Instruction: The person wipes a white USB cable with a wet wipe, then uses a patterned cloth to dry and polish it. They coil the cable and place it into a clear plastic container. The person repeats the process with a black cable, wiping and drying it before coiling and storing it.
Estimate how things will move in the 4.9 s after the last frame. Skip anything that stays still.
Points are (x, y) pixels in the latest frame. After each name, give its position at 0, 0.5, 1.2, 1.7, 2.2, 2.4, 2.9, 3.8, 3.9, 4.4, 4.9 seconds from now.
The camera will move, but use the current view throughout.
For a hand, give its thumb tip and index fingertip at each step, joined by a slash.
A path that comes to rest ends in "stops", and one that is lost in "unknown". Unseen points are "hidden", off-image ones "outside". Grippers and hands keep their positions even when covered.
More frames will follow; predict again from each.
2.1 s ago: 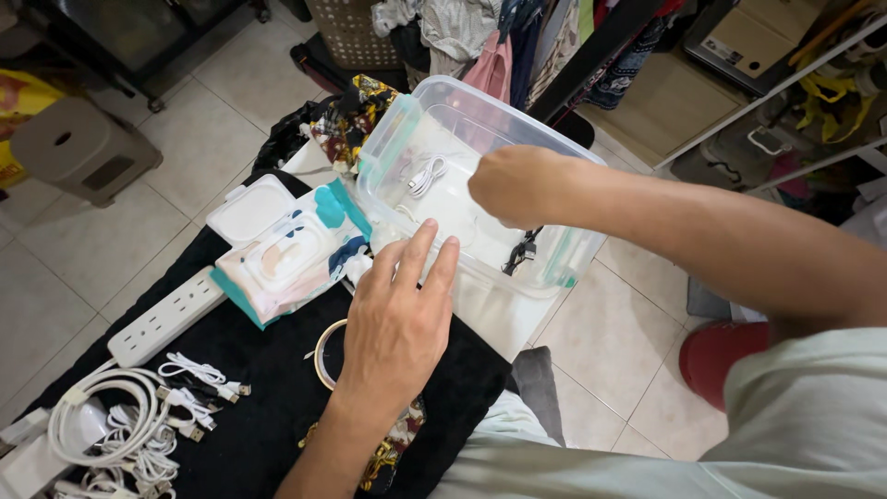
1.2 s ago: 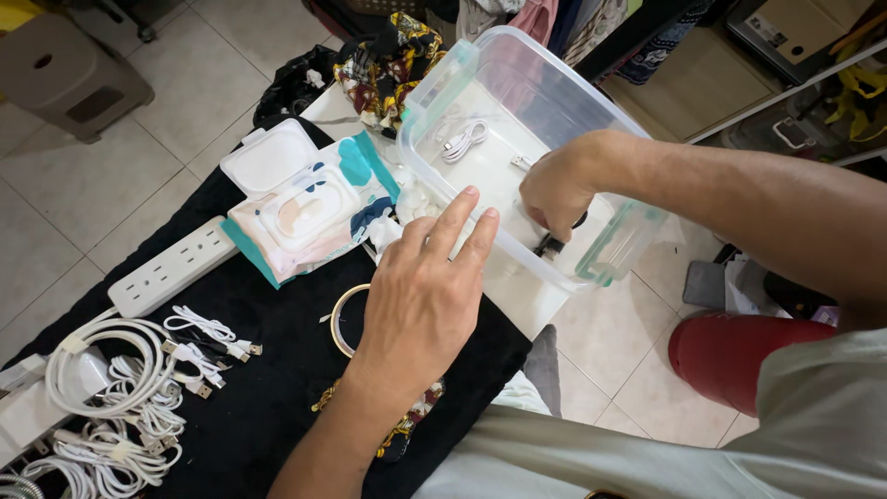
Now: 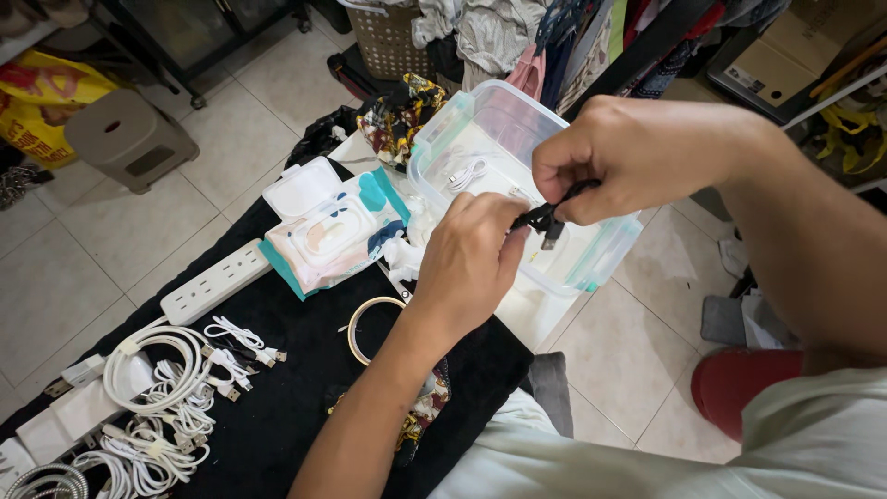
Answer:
black USB cable: (532, 218) (370, 260) (351, 295) (334, 311) (246, 377) (195, 384) (153, 392) (188, 412) (176, 402) (203, 394) (340, 342)
small bundled dark cable: (563, 211) (521, 243) (472, 298) (483, 246) (496, 268) stops
left hand: (522, 230)/(519, 196) (385, 277)/(372, 262) (369, 303)/(355, 293) (368, 313)/(350, 311) (253, 360)/(263, 367) (220, 366)/(235, 383) (189, 400)/(143, 398) (202, 414)/(190, 420) (199, 408)/(193, 416) (215, 393)/(213, 400) (271, 389)/(269, 389)
right hand: (566, 215)/(566, 202) (546, 253)/(537, 238) (483, 314)/(486, 299) (492, 262)/(491, 249) (324, 354)/(310, 349) (292, 361)/(270, 347) (273, 362)/(264, 341) (250, 353)/(215, 323) (248, 364)/(219, 347) (273, 382)/(246, 364) (358, 351)/(351, 343)

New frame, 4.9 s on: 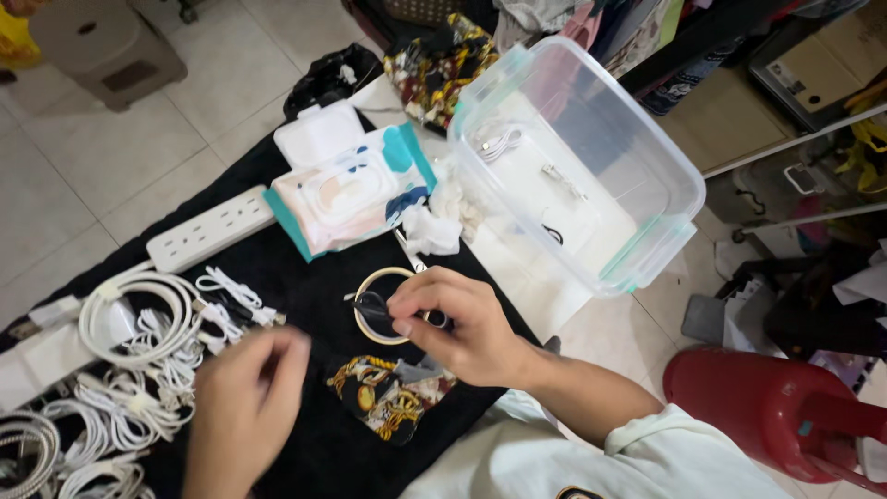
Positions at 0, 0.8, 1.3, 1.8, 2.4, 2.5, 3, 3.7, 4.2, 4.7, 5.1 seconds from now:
black USB cable: (388, 312) (399, 310) (370, 396) (366, 422) stops
white wet wipe: (431, 230) (431, 230) (431, 230) (431, 230) (437, 284) (431, 289) (377, 346) (328, 374) (354, 325) (320, 371) (360, 378)
thin black twist tie: hidden hidden hidden hidden (332, 331) (339, 342) hidden hidden (302, 329) (328, 316) (341, 310)
left hand: (297, 348)/(294, 348) (311, 394)/(302, 396) (302, 411)/(300, 405) (273, 401)/(269, 400) (324, 330)/(310, 335) (341, 333)/(323, 336) (350, 366)/(339, 360) (311, 393)/(299, 403) (295, 348)/(296, 369) (304, 360)/(289, 339) (212, 321)/(227, 313)
right hand: (400, 324)/(396, 315) (417, 310)/(402, 296) (393, 410)/(383, 403) (415, 346)/(410, 340) (452, 281)/(453, 269) (454, 287)/(446, 271) (389, 334)/(405, 339) (367, 362)/(351, 347) (384, 324)/(362, 331) (334, 364)/(321, 354) (398, 367)/(386, 360)

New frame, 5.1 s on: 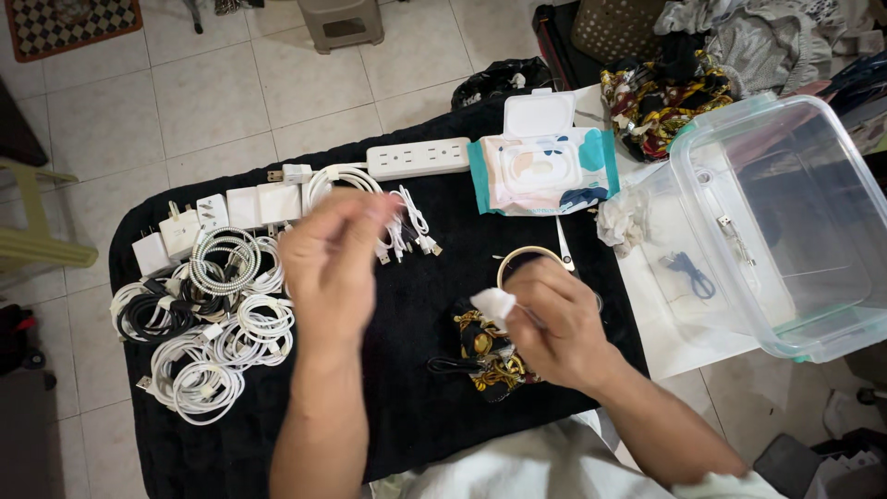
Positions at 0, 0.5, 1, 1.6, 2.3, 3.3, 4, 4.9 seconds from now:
black USB cable: (452, 366) (452, 366) (452, 366) (452, 366) (456, 347) (450, 298) (419, 230) hidden
white wet wipe: (493, 305) (564, 290) (571, 290) (577, 289) (550, 273) (476, 306) (529, 233) (429, 220)
thin black twist tie: (475, 248) (471, 253) (481, 205) (493, 150) (498, 180) stops
left hand: (394, 210)/(405, 209) (462, 213)/(449, 203) (466, 219)/(455, 224) (497, 169)/(482, 178) (466, 361)/(450, 338) (437, 262)/(436, 234) (399, 239)/(408, 216) (421, 242)/(409, 223)
right hand: (519, 311)/(514, 300) (577, 286)/(573, 296) (584, 289)/(578, 296) (586, 290)/(582, 293) (565, 271)/(556, 271) (466, 333)/(454, 296) (548, 218)/(524, 200) (424, 220)/(426, 220)

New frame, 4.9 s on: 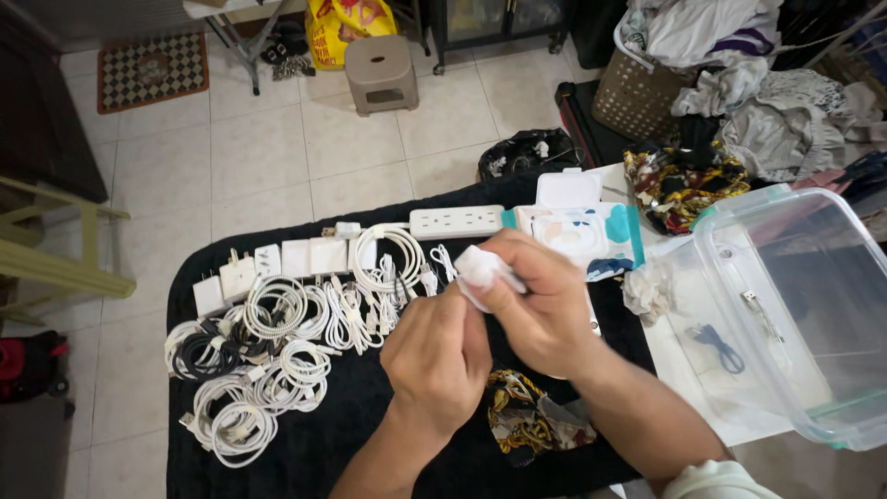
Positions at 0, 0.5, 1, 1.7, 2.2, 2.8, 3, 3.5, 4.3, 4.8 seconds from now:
black USB cable: hidden hidden hidden (476, 277) (449, 324) (472, 293) (480, 283) (450, 320) hidden hidden
white wet wipe: (484, 273) (492, 275) (488, 277) (541, 217) (489, 262) (463, 276) (483, 253) (480, 329) (497, 353) (512, 341)
left hand: (471, 291)/(465, 275) (481, 296)/(472, 290) (482, 302)/(492, 316) (470, 298)/(484, 315) (470, 297)/(470, 299) (449, 278)/(429, 262) (470, 312)/(459, 283) (474, 331)/(437, 324) (474, 354)/(450, 352) (483, 358)/(460, 345)
right hand: (476, 272)/(475, 271) (491, 275)/(479, 277) (494, 269)/(481, 268) (550, 204)/(510, 227) (500, 267)/(470, 259) (468, 278)/(432, 266) (480, 249)/(460, 253) (476, 339)/(481, 344) (486, 355)/(479, 353) (495, 340)/(487, 353)

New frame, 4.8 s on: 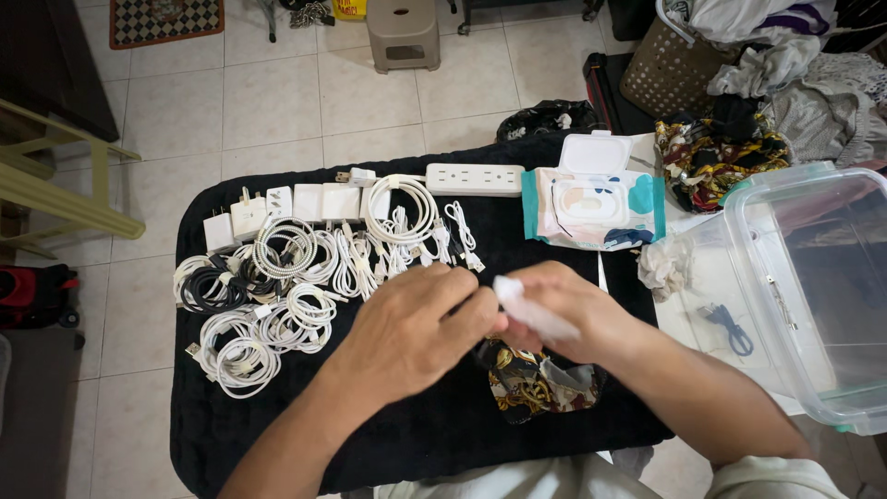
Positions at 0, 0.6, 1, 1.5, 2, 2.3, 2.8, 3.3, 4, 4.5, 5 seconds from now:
black USB cable: hidden (480, 320) (476, 313) (473, 304) (472, 286) (451, 256) (500, 255) (518, 250) (512, 299) (492, 303) (475, 307)
white wet wipe: (528, 309) (532, 293) (490, 302) (505, 326) (543, 319) (529, 289) (544, 270) (564, 255) (597, 272) (513, 306) (559, 350)
left hand: (500, 319)/(477, 304) (456, 296)/(441, 310) (477, 273)/(465, 291) (442, 278)/(432, 304) (329, 206)/(348, 242) (291, 157)/(334, 210) (387, 267)/(395, 282) (482, 306)/(492, 312) (478, 265)/(445, 292) (514, 285)/(483, 313) (406, 242)/(382, 285)
right hand: (511, 306)/(501, 318) (534, 300)/(509, 298) (517, 318)/(480, 307) (505, 331)/(501, 328) (544, 316)/(524, 326) (529, 283)/(516, 307) (540, 253)/(529, 281) (564, 235)/(540, 255) (610, 277)/(579, 268) (508, 318)/(509, 318) (568, 353)/(557, 349)

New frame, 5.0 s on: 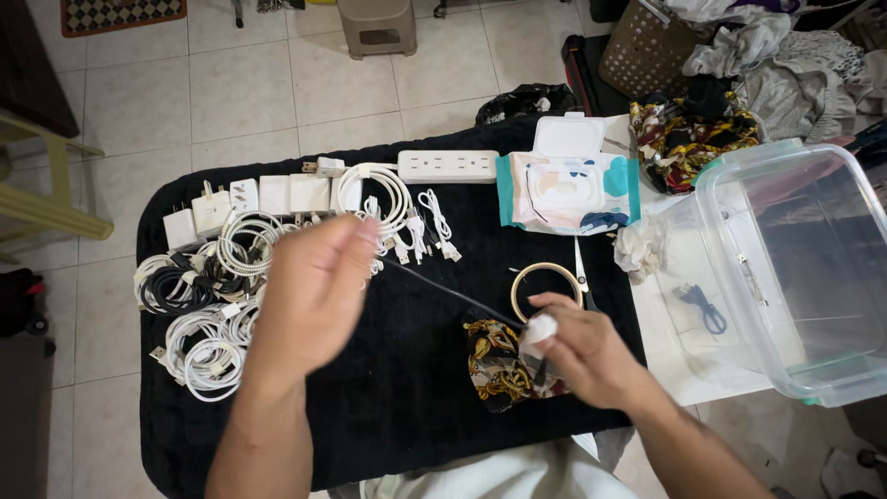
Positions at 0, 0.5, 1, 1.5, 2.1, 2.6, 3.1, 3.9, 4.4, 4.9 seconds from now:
black USB cable: (450, 292) (461, 299) (473, 307) (442, 309) (441, 305) (440, 301) (506, 317) (493, 314) (486, 312) (516, 284)
white wet wipe: (538, 333) (477, 280) (509, 311) (568, 325) (483, 317) (547, 320) (531, 302) (500, 294) (528, 309) (570, 227)
left hand: (374, 228)/(353, 273) (467, 264)/(456, 263) (455, 285)/(440, 264) (338, 275)/(321, 262) (487, 308)/(475, 283) (353, 276)/(323, 262) (504, 321)/(503, 294) (487, 305)/(465, 318) (472, 313)/(448, 328) (496, 295)/(498, 286)
right hand: (547, 335)/(536, 331) (481, 297)/(471, 270) (506, 322)/(504, 329) (567, 328)/(559, 337) (473, 307)/(462, 314) (554, 326)/(550, 335) (537, 311)/(535, 317) (518, 306)/(501, 294) (535, 318)/(538, 318) (579, 236)/(552, 228)

